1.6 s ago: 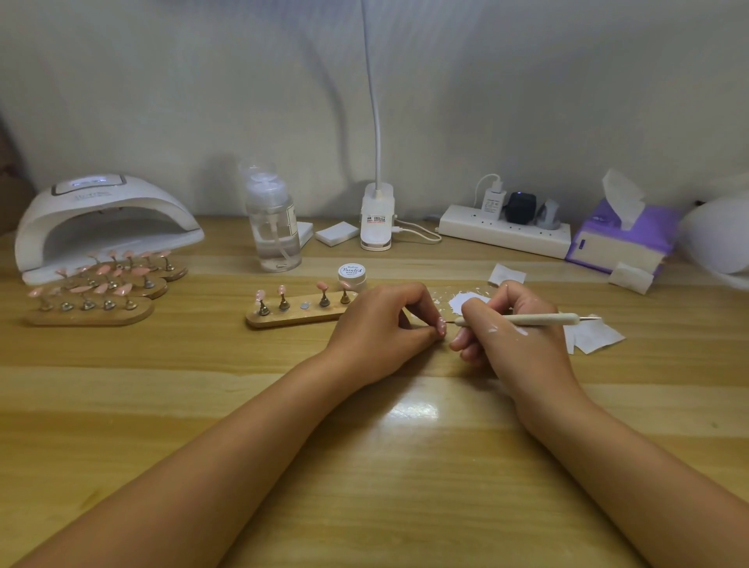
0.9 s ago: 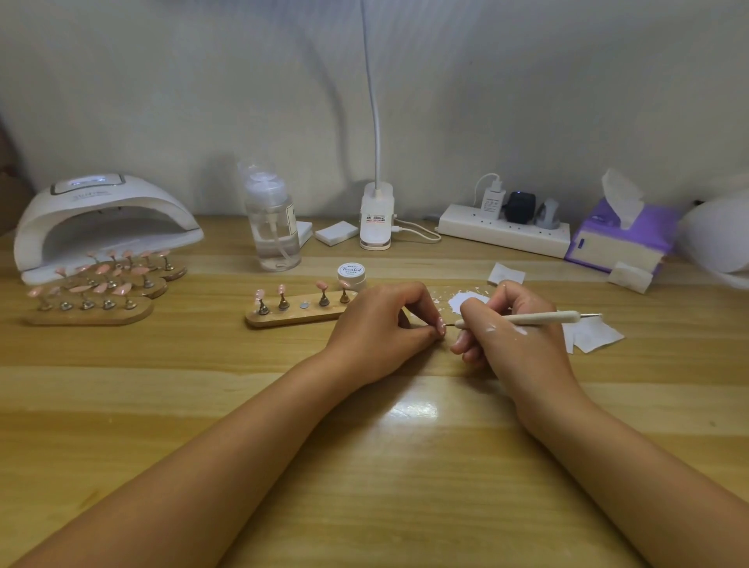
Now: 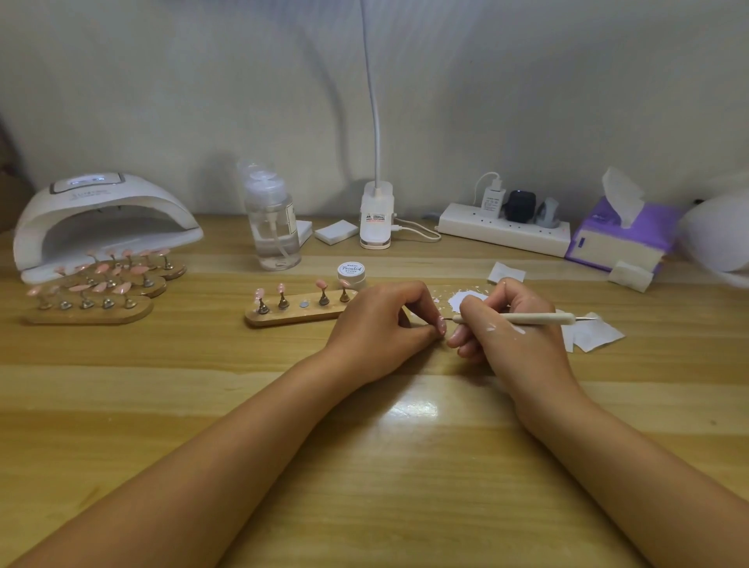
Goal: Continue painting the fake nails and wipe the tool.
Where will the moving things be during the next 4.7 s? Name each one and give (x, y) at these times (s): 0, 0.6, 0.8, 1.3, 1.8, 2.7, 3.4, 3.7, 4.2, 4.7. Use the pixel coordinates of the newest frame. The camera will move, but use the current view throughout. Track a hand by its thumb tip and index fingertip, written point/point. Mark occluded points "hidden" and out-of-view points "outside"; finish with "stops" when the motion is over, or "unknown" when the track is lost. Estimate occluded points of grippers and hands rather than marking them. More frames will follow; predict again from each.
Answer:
white dotting tool: (521, 319) (524, 317) (522, 318) (524, 317) (542, 316) (488, 311) (488, 312) (497, 309) (491, 311) (488, 312)
pink fake nail on metal stand: (441, 327) (441, 325) (441, 326) (441, 326) (441, 326) (437, 302) (440, 308) stops
left hand: (436, 330)/(440, 327) (441, 327)/(441, 327) (439, 329)/(440, 327) (440, 329)/(440, 327) (439, 328)/(439, 325) (441, 306)/(437, 299) (438, 306)/(440, 301) stops
right hand: (462, 309)/(474, 319) (464, 310)/(483, 325) (462, 312)/(478, 326) (464, 310)/(478, 323) (480, 298)/(494, 311) (440, 298)/(458, 276) (442, 300)/(457, 277) (457, 297)/(468, 278) (445, 300)/(458, 280) (445, 301)/(457, 282)

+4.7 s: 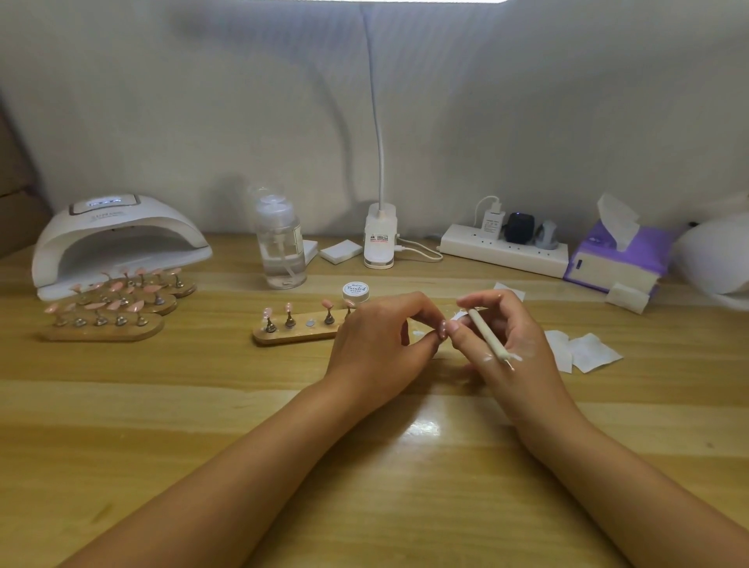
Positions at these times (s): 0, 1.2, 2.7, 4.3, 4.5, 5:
white dotting tool: (488, 334) (488, 334) (668, 295) (282, 207) (275, 205) (283, 187)
white wipe: (509, 289) (509, 289) (509, 289) (237, 191) (236, 195) (253, 181)
white wipe: (594, 353) (594, 353) (638, 282) hidden hidden hidden
white wipe: (561, 350) (561, 350) (619, 296) hidden hidden hidden
left hand: (443, 330)/(442, 325) (442, 327)/(444, 323) (444, 345)/(447, 342) unknown
right hand: (447, 323)/(458, 304) (453, 320)/(462, 302) (644, 299)/(638, 275) (271, 201)/(270, 196) (270, 200)/(268, 194) (289, 182)/(273, 186)

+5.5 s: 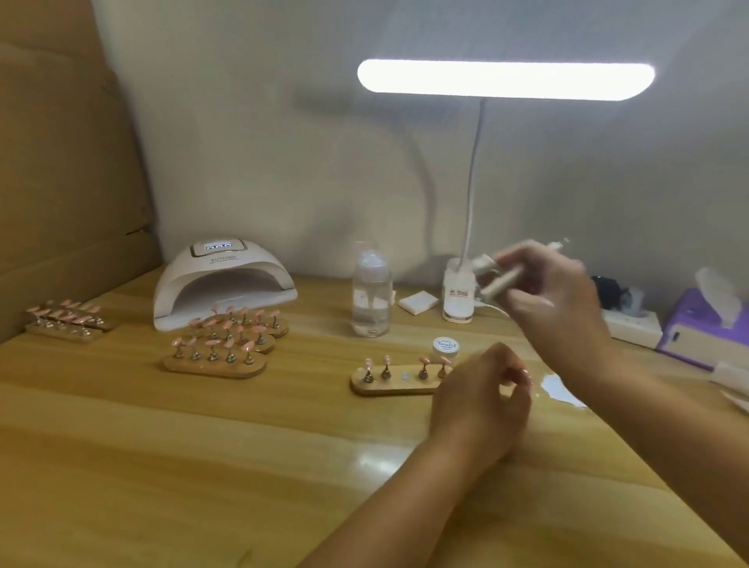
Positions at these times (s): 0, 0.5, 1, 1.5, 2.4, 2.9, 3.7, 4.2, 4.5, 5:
white dotting tool: (517, 272) (623, 414) (626, 388) (627, 400) (612, 407) (689, 388) (690, 399) (653, 425) stops
pink fake nail on metal stand: (525, 382) (555, 392) (553, 394) (557, 390) (564, 401) (563, 397) (547, 410) (553, 422) stops
white wipe: (481, 265) (617, 393) (614, 397) (614, 399) (599, 397) (698, 376) outside stops
left hand: (525, 376)/(528, 377) (553, 392)/(562, 386) (548, 396)/(563, 383) (549, 395)/(558, 386) (561, 402)/(561, 395) (559, 395)/(562, 392) (545, 408)/(553, 408) (540, 422)/(558, 427) stops
right hand: (482, 283)/(487, 277) (585, 391)/(577, 398) (578, 394)/(566, 388) (579, 390)/(564, 391) (575, 392)/(564, 395) (656, 378)/(661, 375) (644, 365)/(632, 368) (575, 409)/(595, 424) stops

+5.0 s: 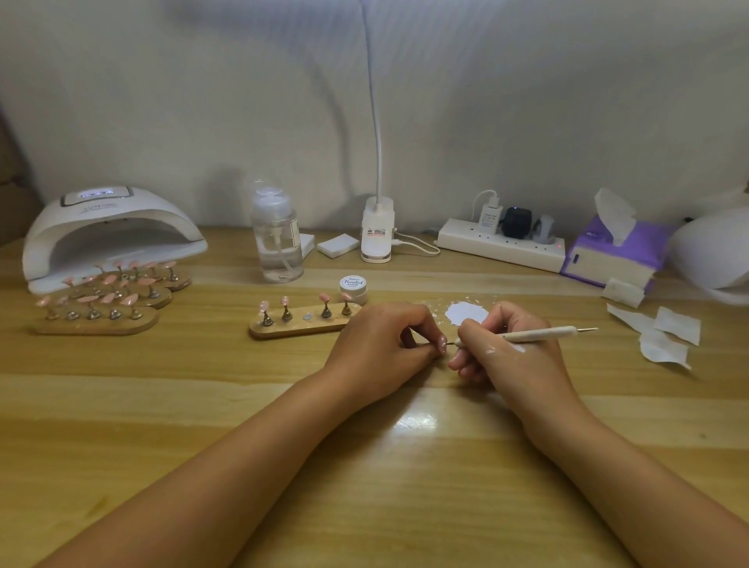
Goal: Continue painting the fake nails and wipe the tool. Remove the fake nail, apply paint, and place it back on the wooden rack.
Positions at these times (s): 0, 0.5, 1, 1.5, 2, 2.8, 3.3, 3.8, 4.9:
white dotting tool: (522, 336) (522, 336) (528, 335) (522, 336) (520, 337) (564, 334) (551, 334) (553, 336) (530, 316)
pink fake nail on metal stand: (442, 345) (443, 346) (442, 345) (443, 345) (442, 345) (436, 314) (290, 273) (301, 305) hidden
pink fake nail on metal stand: (325, 307) (325, 307) (325, 307) (325, 307) (325, 307) (325, 307) (325, 307) (325, 307) (364, 267)
left hand: (434, 347)/(442, 346) (433, 348)/(443, 346) (437, 346)/(444, 345) (436, 347)/(443, 345) (434, 347)/(442, 345) (435, 316)/(442, 312) (306, 286)/(301, 279) (314, 309)/(305, 304) (371, 276)/(366, 275)
right hand: (459, 331)/(472, 343) (460, 325)/(474, 339) (468, 326)/(478, 338) (463, 337)/(478, 346) (460, 337)/(476, 346) (509, 280)/(512, 309) (495, 287)/(499, 320) (488, 293)/(496, 325) (499, 296)/(501, 300)

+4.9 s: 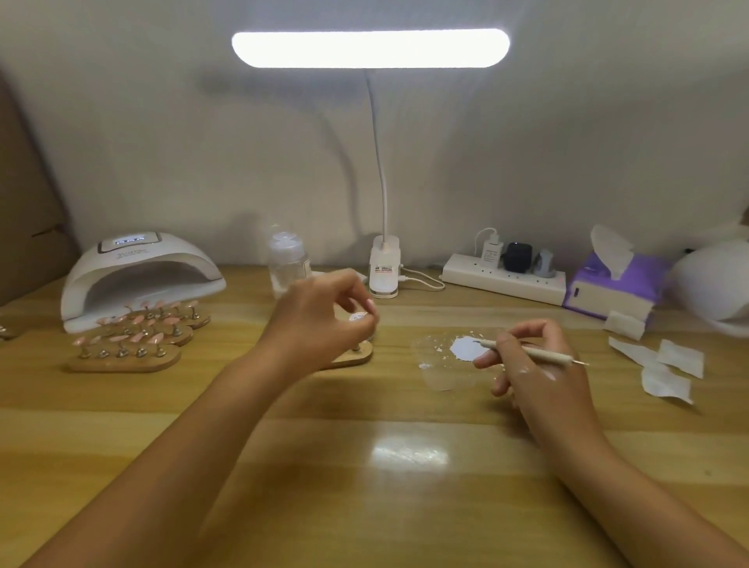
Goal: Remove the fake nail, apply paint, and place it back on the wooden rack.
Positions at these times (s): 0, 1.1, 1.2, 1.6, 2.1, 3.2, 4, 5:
white dotting tool: (529, 353) (521, 348) (527, 367) (524, 370) stops
pink fake nail on metal stand: (371, 308) (442, 367) (443, 371) (446, 375) stops
left hand: (378, 316)/(373, 315) (439, 371)/(446, 368) (440, 374)/(448, 372) (447, 380)/(451, 378) stops
right hand: (499, 333)/(502, 337) (489, 324)/(498, 326) (472, 334)/(483, 347) (469, 350)/(480, 362) (465, 352)/(480, 365) (464, 360)/(478, 371) (464, 361)/(477, 371) (466, 352)/(480, 367)

